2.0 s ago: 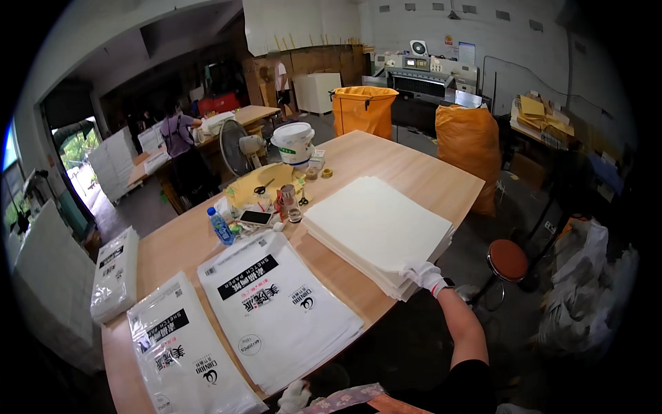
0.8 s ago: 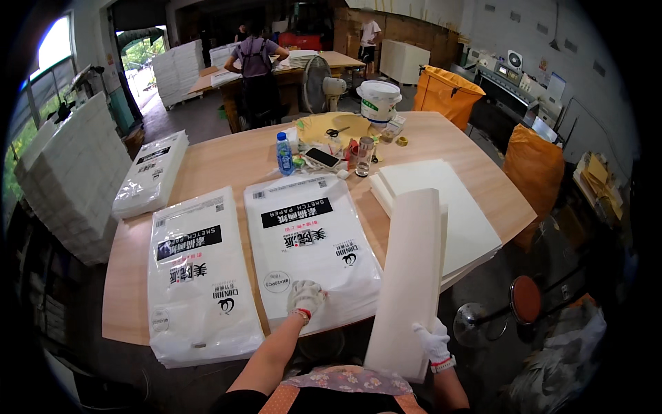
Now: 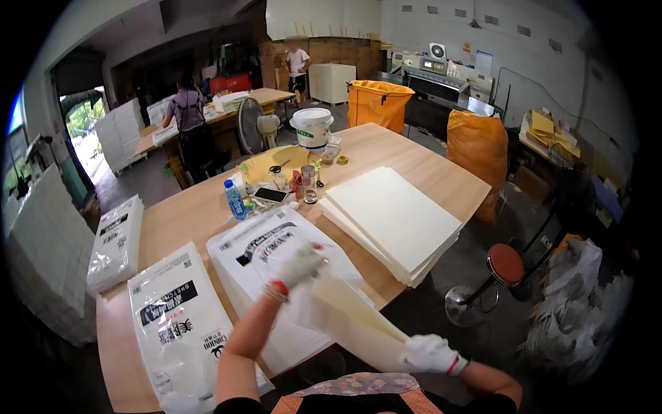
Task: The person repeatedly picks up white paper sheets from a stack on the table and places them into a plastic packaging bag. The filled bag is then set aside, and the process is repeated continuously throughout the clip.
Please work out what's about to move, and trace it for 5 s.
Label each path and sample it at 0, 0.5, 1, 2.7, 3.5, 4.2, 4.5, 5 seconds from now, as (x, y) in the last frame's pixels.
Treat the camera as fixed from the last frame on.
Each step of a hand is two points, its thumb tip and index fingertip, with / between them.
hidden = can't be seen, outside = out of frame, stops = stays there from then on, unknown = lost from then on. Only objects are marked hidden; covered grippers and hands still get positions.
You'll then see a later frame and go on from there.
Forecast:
bunch of white paper sheets: (352, 319) (339, 312) (325, 322) hidden hidden hidden hidden hidden
printed plastic packaging bag: (293, 274) (312, 288) (322, 316) (186, 331) stops
bunch of white paper sheets: (393, 217) (393, 217) (393, 217) (403, 212) (400, 277) (351, 305) (327, 326) (334, 323)
left hand: (324, 259)/(321, 250) (374, 342)/(373, 326) (310, 396)/(308, 390) (315, 387)/(310, 387) (372, 337)/(364, 313) (314, 310)/(309, 310) (293, 260)/(295, 264) (306, 247)/(309, 245)
right hand: (405, 360)/(410, 356) (384, 286)/(386, 269) (404, 343)/(393, 332) (414, 261)/(422, 244) (412, 301)/(402, 301) (408, 342)/(412, 334) (395, 360)/(405, 355) (401, 355)/(409, 347)

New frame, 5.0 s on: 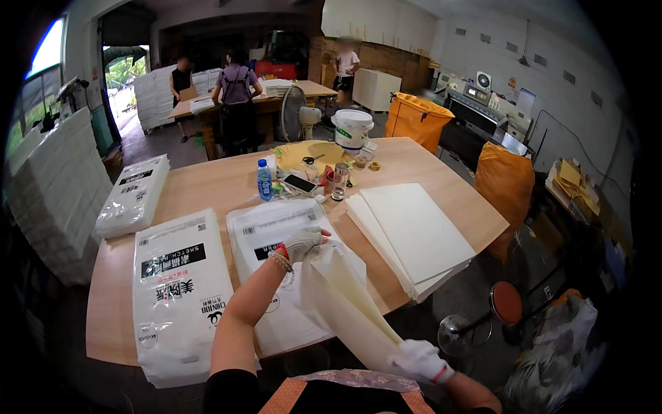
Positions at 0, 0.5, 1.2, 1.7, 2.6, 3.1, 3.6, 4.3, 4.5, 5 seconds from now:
bunch of white paper sheets: (350, 310) (330, 294) (326, 320) (321, 299) hidden hidden hidden hidden hidden hidden
printed plastic packaging bag: (295, 264) (306, 257) (325, 310) (320, 296) (189, 289) stops
bunch of white paper sheets: (416, 230) (416, 230) (416, 230) (416, 230) (416, 230) (422, 224) (400, 295) (396, 310) (358, 331) (370, 320)
printed plastic packaging bag: hidden (302, 267) (302, 267) (302, 267) (302, 267) (302, 267) (302, 267) (300, 269) (299, 264) (322, 269)
left hand: (329, 239)/(333, 238) (349, 308)/(350, 298) (292, 386)/(294, 379) (294, 348)/(295, 347) (252, 382)/(250, 377) (360, 316)/(358, 309) (363, 327)/(361, 310) (325, 310)/(323, 309) (317, 276)/(319, 279) (393, 282)/(397, 271)
right hand: (394, 363)/(403, 358) (382, 282)/(387, 280) (402, 366)/(401, 366) (384, 331)/(379, 329) (377, 298)/(380, 282) (430, 262)/(433, 257) (435, 315)/(427, 317) (416, 348)/(419, 341) (394, 363)/(401, 358) (389, 320)/(392, 320)

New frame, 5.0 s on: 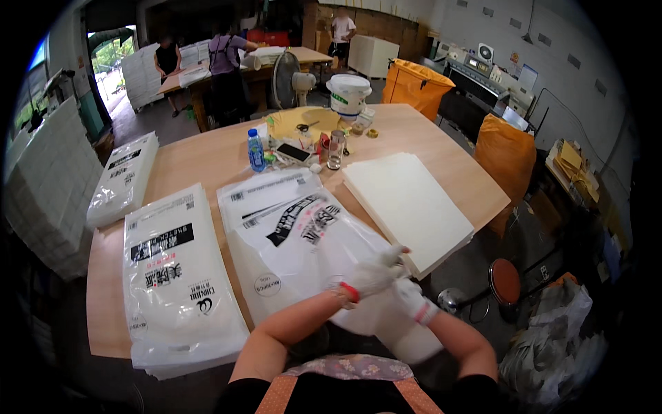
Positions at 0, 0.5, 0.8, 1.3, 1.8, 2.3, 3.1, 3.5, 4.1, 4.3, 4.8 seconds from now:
bunch of white paper sheets: (367, 300) (334, 276) (325, 296) (317, 273) hidden hidden hidden hidden hidden hidden hidden
printed plastic packaging bag: (316, 248) (312, 248) (322, 289) (315, 270) (168, 280) (176, 276) stops
bunch of white paper sheets: (410, 205) (410, 205) (410, 205) (410, 205) (410, 205) (416, 204) (392, 268) (386, 271) (349, 308) (351, 308) (361, 294)
printed plastic packaging bag: hidden (290, 242) (290, 242) (290, 242) (290, 242) (290, 242) (290, 242) (290, 242) (288, 238) (294, 244) (313, 243)
left hand: (392, 263)/(395, 251) (313, 320)/(312, 310) (295, 373)/(291, 370) (284, 336)/(285, 336) (132, 344)/(132, 339) (267, 366)/(265, 361) (348, 306)/(348, 293) (354, 313)/(349, 298) (313, 264)/(316, 270) (320, 211)/(323, 213) (378, 256)/(384, 246)
right hand: (386, 300)/(389, 300) (401, 272)/(398, 254) (407, 328)/(402, 312) (383, 304)/(377, 300) (242, 331)/(239, 332) (417, 273)/(428, 254) (427, 293)/(419, 291) (390, 300)/(390, 299) (395, 361)/(408, 356) (391, 364)/(405, 358) (381, 316)/(392, 311)

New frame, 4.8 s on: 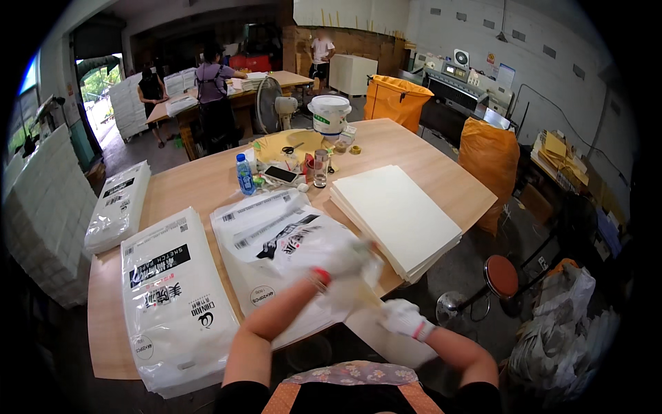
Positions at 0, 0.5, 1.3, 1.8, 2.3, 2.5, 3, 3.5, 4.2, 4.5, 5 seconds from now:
bunch of white paper sheets: (357, 300) (332, 313) (314, 292) (185, 288) hidden hidden hidden hidden hidden hidden hidden
printed plastic packaging bag: (305, 254) (304, 245) (311, 288) (184, 279) (177, 300) stops
bunch of white paper sheets: (396, 215) (396, 215) (396, 215) (396, 215) (396, 215) (401, 212) (403, 231) (391, 272) (340, 312) (344, 313) (337, 301)
printed plastic packaging bag: hidden (294, 257) (294, 257) (294, 257) (294, 257) (294, 257) (294, 257) (294, 257) (277, 255) (279, 251) (313, 251)
left hand: (368, 261)/(374, 252) (291, 302)/(291, 294) (282, 362)/(282, 362) (146, 372)/(148, 366) (222, 399)/(227, 398) (270, 386)/(269, 387) (357, 303)/(362, 298) (382, 331)/(380, 305) (300, 266)/(304, 268) (309, 214)/(311, 213) (367, 286)/(366, 276)
right hand: (379, 320)/(389, 315) (376, 272)/(376, 267) (398, 328)/(392, 320) (272, 326)/(264, 326) (335, 313)/(335, 301) (404, 277)/(409, 257) (395, 281)/(392, 273) (398, 301)/(397, 297) (390, 354)/(395, 349) (391, 359)/(403, 355) (382, 292)/(381, 284)

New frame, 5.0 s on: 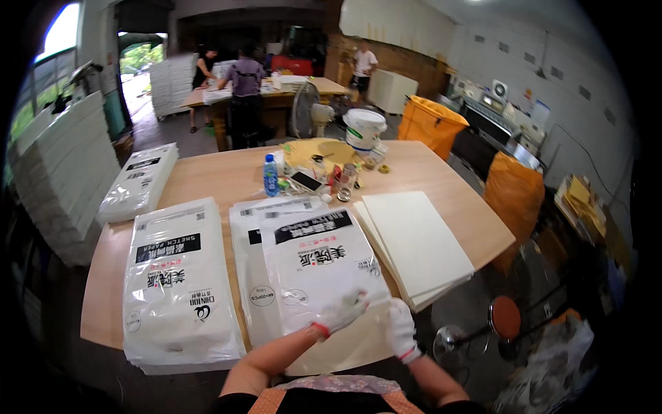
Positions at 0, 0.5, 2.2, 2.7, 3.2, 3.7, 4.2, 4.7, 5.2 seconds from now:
printed plastic packaging bag: (323, 264) (322, 290) (179, 281) stops
bunch of white paper sheets: (417, 241) (417, 241) (415, 239) (403, 273) (397, 298) (380, 308) (345, 333) (329, 293) (324, 311)
printed plastic packaging bag: (251, 267) (251, 267) (251, 267) (251, 267) (251, 267) (288, 263) (288, 259) (322, 268) (323, 303)
left hand: (369, 307)/(370, 297) (272, 356)/(273, 352) (241, 377)/(243, 376) (360, 315)/(364, 312) (373, 352)/(376, 330) (315, 309)/(311, 309) (326, 231)/(330, 229) (362, 337)/(364, 325) (281, 376)/(279, 371)
right hand: (383, 315)/(383, 307) (380, 333)/(376, 324) (407, 298)/(419, 276) (386, 328)/(383, 319) (392, 327)/(395, 323) (398, 365)/(399, 360) (381, 384)/(391, 384) (388, 313)/(388, 299) (393, 366)/(390, 346)

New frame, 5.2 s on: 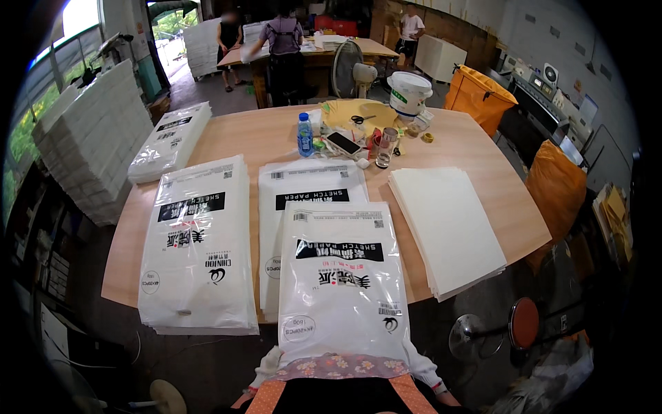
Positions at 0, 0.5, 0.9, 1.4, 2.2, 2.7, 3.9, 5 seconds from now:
bunch of white paper sheets: (341, 288) (337, 273) (182, 234) hidden hidden hidden hidden hidden
printed plastic packaging bag: (341, 279) (338, 267) (185, 228) (198, 243) stops
bunch of white paper sheets: (448, 226) (448, 226) (448, 226) (448, 226) (406, 288) (411, 290) (361, 298) (342, 276)
printed plastic packaging bag: (308, 191) (308, 191) (308, 191) (308, 191) (308, 191) (308, 191) (339, 239) (343, 272)
left hand: (288, 349)/(288, 343) (291, 319)/(292, 319) (128, 299)/(128, 292) (228, 340)/(230, 337) (366, 307)/(370, 299) (337, 297)/(333, 283) (397, 298)/(400, 288) (295, 335)/(296, 334)
right hand: (402, 355)/(404, 334) (387, 322)/(385, 313) (253, 307)/(247, 305) (415, 292)/(423, 275) (447, 315)/(439, 313) (414, 315)/(415, 312) (400, 307)/(404, 294) (414, 329)/(413, 323)

